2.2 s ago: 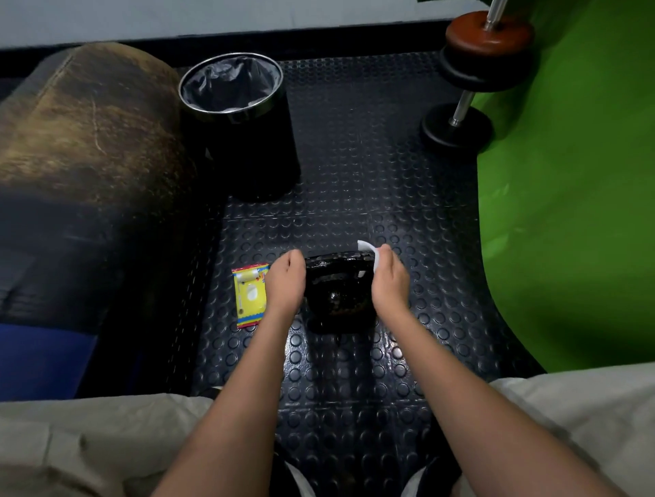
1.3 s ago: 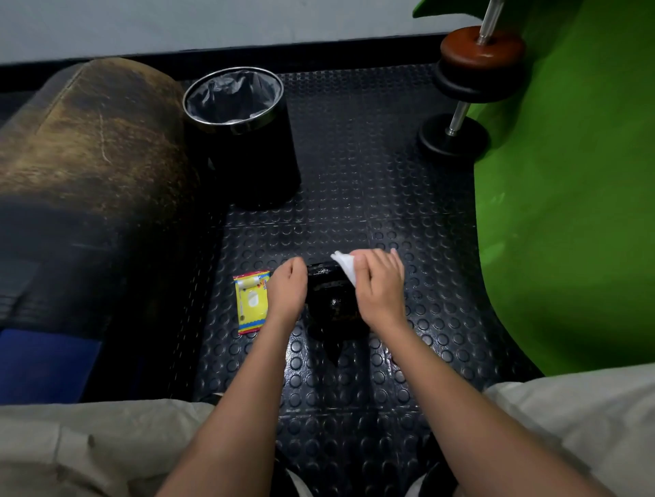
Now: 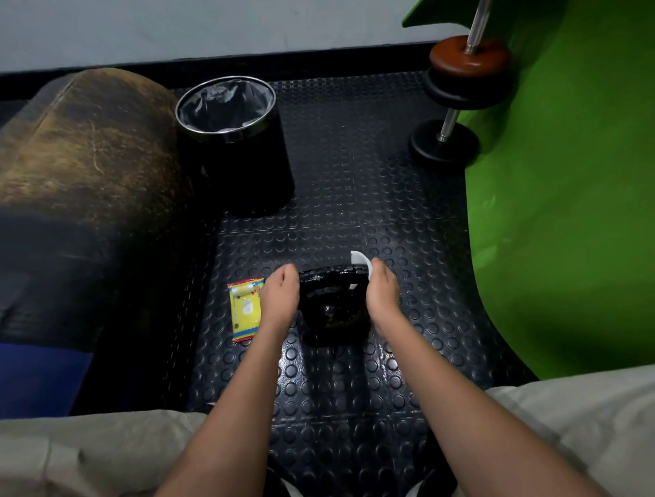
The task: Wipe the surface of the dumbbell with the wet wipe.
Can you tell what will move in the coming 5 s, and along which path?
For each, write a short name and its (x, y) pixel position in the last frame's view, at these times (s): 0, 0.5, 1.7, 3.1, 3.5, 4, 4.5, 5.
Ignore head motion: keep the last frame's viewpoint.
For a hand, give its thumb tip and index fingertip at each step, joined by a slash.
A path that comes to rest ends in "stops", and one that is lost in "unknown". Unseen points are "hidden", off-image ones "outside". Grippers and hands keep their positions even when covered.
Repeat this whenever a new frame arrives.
white wet wipe: (362, 260) (313, 274) (324, 273) (363, 262) (340, 263) (353, 263) stops
right hand: (374, 263)/(359, 274) (330, 267)/(322, 270) (340, 265)/(330, 267) (376, 263)/(358, 271) (358, 255)/(346, 273) (369, 261)/(353, 269) (375, 259)/(359, 263) (371, 263)/(357, 263)

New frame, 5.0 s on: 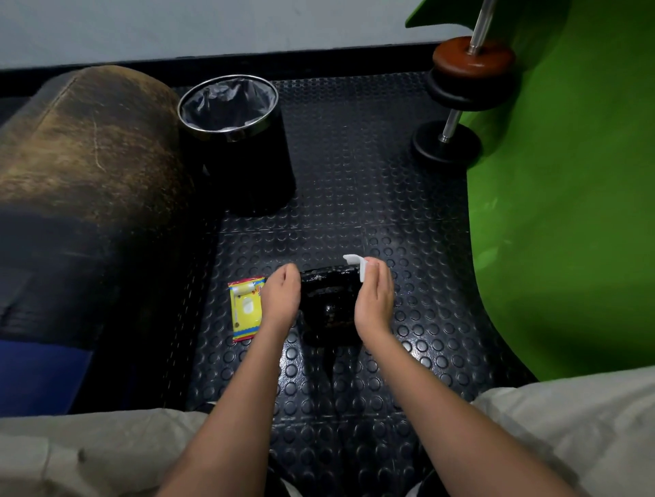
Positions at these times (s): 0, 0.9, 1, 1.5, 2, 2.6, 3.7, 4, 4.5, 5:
white wet wipe: (357, 263) (354, 266) (360, 264) (378, 265) (375, 267) (348, 262) (361, 268) (364, 263) (335, 272) (353, 260)
right hand: (373, 263)/(358, 263) (370, 265)/(356, 265) (377, 264)/(361, 269) (385, 272)/(371, 272) (384, 274)/(356, 281) (364, 263)/(350, 266) (374, 270)/(364, 263) (376, 269)/(366, 277) (351, 269)/(341, 263) (366, 263)/(359, 274)

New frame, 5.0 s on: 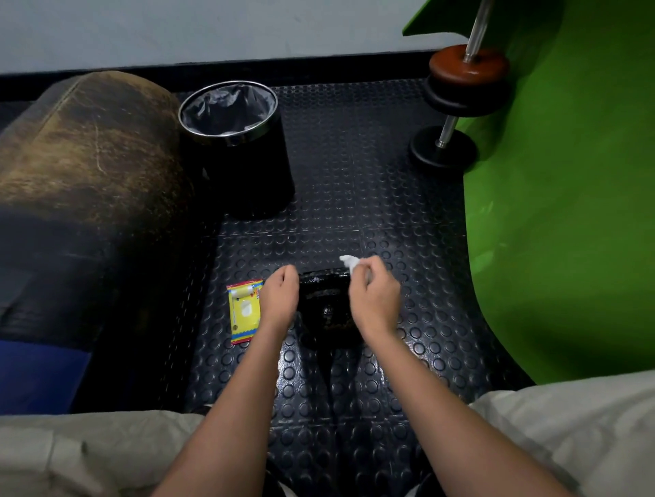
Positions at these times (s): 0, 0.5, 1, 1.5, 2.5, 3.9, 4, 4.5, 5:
white wet wipe: (350, 262) (352, 277) (315, 280) (368, 266) (368, 267) (363, 264) (352, 263) (330, 279) (369, 267)
right hand: (363, 265)/(356, 277) (357, 267)/(358, 275) (327, 266)/(322, 270) (379, 266)/(364, 272) (373, 264)/(358, 276) (379, 263)/(361, 279) (370, 259)/(358, 282) (345, 268)/(337, 265) (378, 269)/(362, 274)

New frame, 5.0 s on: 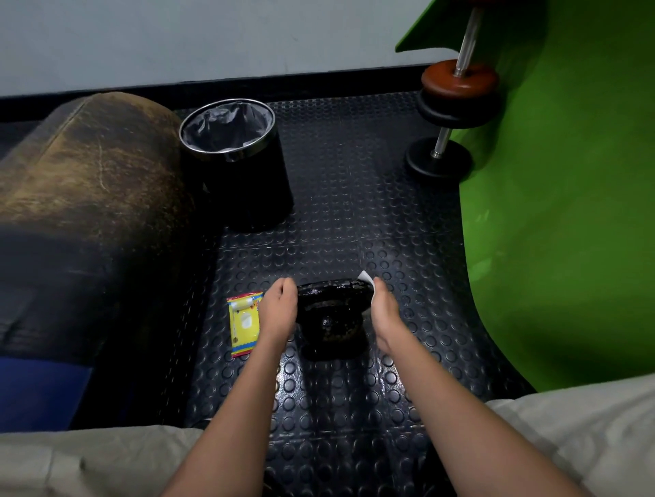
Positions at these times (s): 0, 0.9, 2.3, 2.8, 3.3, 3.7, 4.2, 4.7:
white wet wipe: (366, 278) (363, 277) (338, 283) (346, 290) (334, 281) (326, 293) (360, 276) (322, 290)
right hand: (376, 279)/(360, 285) (374, 278)/(359, 282) (354, 279)/(344, 278) (361, 285)/(351, 275) (355, 268)/(343, 284) (343, 287)/(337, 272) (378, 278)/(362, 282) (338, 279)/(329, 284)

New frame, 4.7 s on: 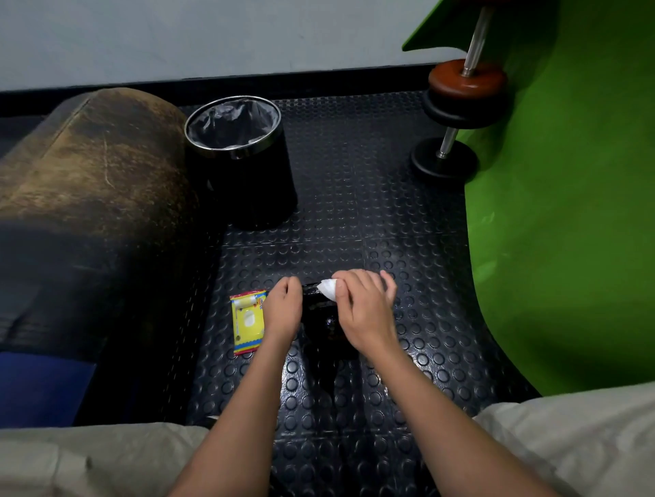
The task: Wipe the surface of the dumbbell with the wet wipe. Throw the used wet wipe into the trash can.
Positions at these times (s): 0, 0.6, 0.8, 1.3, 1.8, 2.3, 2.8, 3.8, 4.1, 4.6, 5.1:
white wet wipe: (327, 289) (375, 289) (370, 285) (332, 288) (356, 272) (336, 287) (346, 274) (299, 288) (322, 289) (355, 246) (347, 239)
left hand: (293, 281)/(294, 296) (292, 281)/(294, 296) (292, 281)/(292, 295) (292, 280)/(294, 296) (293, 281)/(294, 296) (292, 281)/(294, 296) (292, 278)/(295, 296) (303, 315)/(288, 293) (297, 314)/(293, 296) (296, 256)/(312, 257) (343, 233)/(341, 237)
right hand: (344, 279)/(334, 284) (388, 287)/(366, 300) (383, 278)/(363, 280) (348, 279)/(336, 276) (372, 268)/(365, 261) (350, 283)/(343, 269) (363, 272)/(351, 283) (310, 275)/(315, 286) (336, 283)/(327, 273) (363, 233)/(353, 243) (358, 218)/(348, 225)

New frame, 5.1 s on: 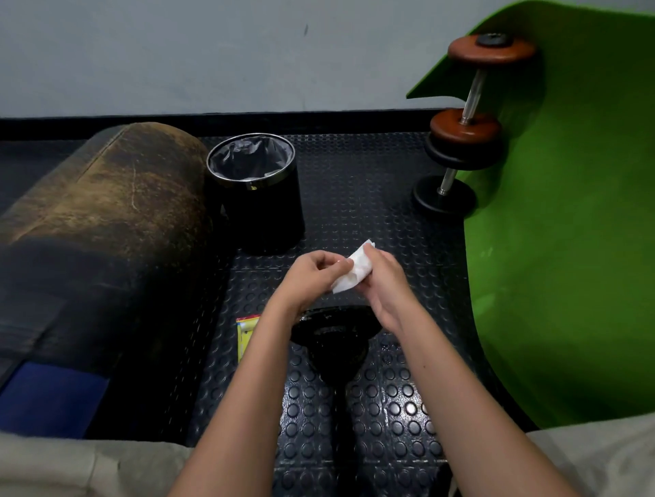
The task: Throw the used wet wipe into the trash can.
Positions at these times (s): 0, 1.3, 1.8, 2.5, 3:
white wet wipe: (354, 268) (292, 174) (260, 88) (260, 183) (264, 183)
left hand: (351, 263)/(348, 266) (283, 168)/(287, 169) (248, 84)/(249, 96) (250, 179)/(252, 184) (253, 185)/(255, 190)
right hand: (365, 250)/(355, 256) (301, 159)/(297, 171) (273, 77)/(272, 82) (270, 170)/(273, 170) (271, 179)/(279, 178)

